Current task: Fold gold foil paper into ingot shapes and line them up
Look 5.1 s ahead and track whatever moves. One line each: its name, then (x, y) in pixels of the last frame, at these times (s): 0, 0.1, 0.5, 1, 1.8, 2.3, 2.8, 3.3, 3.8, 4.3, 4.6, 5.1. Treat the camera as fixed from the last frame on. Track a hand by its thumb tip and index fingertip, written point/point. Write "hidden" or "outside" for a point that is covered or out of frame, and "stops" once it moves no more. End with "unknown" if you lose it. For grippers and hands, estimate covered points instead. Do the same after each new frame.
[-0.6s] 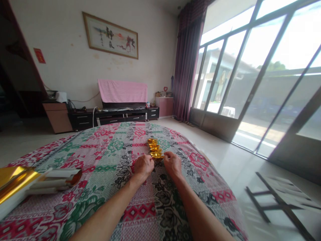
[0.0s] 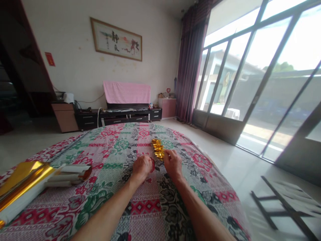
small white-backed gold foil sheet: hidden hidden hidden hidden (90, 173) (98, 173) (112, 157) (114, 158) (116, 159) (123, 160) (124, 163) (125, 157)
left hand: (149, 161)/(150, 164) (144, 163)/(146, 165) (103, 158)/(108, 156) (80, 162)/(87, 158) (79, 163)/(83, 161) (79, 161)/(84, 159) (100, 155)/(103, 150) (108, 164)/(110, 161) (113, 159)/(114, 150) (115, 164)/(122, 159) (117, 167)/(125, 163) (120, 160)/(124, 155)
right hand: (166, 154)/(163, 153) (156, 156)/(153, 156) (117, 166)/(112, 166) (91, 170)/(94, 169) (99, 173)/(94, 170) (110, 168)/(107, 174) (118, 156)/(115, 161) (118, 154)/(116, 159) (117, 157)/(116, 153) unknown

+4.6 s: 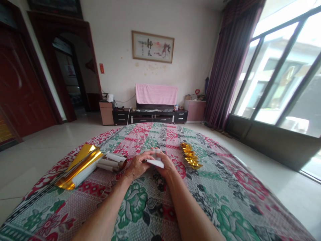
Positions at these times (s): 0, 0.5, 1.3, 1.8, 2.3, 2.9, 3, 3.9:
small white-backed gold foil sheet: (155, 162) (156, 156) (149, 156) stops
left hand: (149, 164)/(156, 162) (152, 159)/(155, 154) (146, 153)/(146, 153) (147, 153)/(146, 149) (147, 153)/(145, 154) stops

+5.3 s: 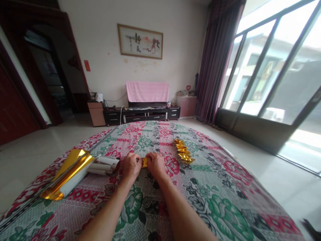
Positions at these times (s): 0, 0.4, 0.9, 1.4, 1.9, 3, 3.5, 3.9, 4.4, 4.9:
left hand: (140, 158)/(140, 160) (140, 159)/(139, 155) (142, 160)/(142, 161) (144, 165)/(142, 162) (141, 166)/(142, 161) (136, 164)/(141, 161) (144, 164)/(141, 161) (143, 165)/(141, 161) (140, 166)/(141, 161) (140, 165)/(143, 161)
right hand: (149, 157)/(146, 158) (149, 158)/(147, 158) (148, 158)/(148, 160) (148, 164)/(147, 161) (149, 165)/(147, 161) (151, 165)/(147, 161) (149, 165)/(148, 161) (150, 166)/(148, 161) (150, 162)/(152, 156) (149, 164)/(149, 159)

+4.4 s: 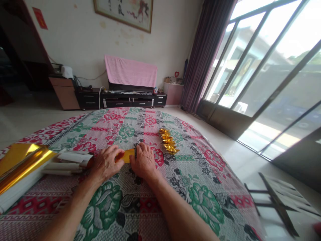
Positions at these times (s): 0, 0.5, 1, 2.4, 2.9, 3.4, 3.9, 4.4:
left hand: (120, 159)/(123, 154) (120, 159)/(124, 153) (119, 154)/(122, 141) (124, 153)/(125, 152) (125, 154)/(129, 151) (125, 155)/(127, 156) (125, 162)/(127, 158) (119, 166)/(126, 157)
right hand: (132, 155)/(135, 148) (131, 156)/(131, 151) (134, 155)/(131, 151) (135, 150)/(134, 145) (136, 152)/(132, 147) (135, 152)/(132, 154) (135, 158)/(133, 155) (136, 162)/(133, 156)

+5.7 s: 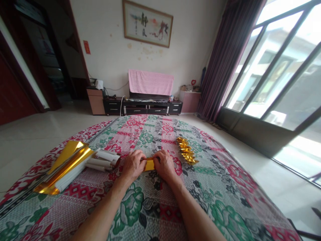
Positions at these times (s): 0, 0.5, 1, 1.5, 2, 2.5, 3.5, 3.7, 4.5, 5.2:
small white-backed gold foil sheet: (149, 165) (148, 160) (149, 154) (149, 154) (149, 156) (149, 151) (149, 160) (149, 161) (149, 166) (150, 166)
left hand: (144, 160)/(145, 160) (144, 154)/(147, 154) (145, 157)/(149, 157) (147, 162)/(149, 164) (146, 164)/(148, 165) (145, 156)/(146, 157) (144, 153)/(143, 143) (144, 154)/(145, 145) (143, 160)/(148, 159) (143, 162)/(150, 161)
right hand: (156, 158)/(154, 159) (156, 154)/(152, 153) (157, 157)/(153, 157) (158, 164)/(154, 163) (157, 156)/(156, 150) (155, 158)/(157, 145) (155, 155)/(153, 151) (155, 155)/(153, 154) (158, 160)/(154, 161) (158, 161)/(153, 162)

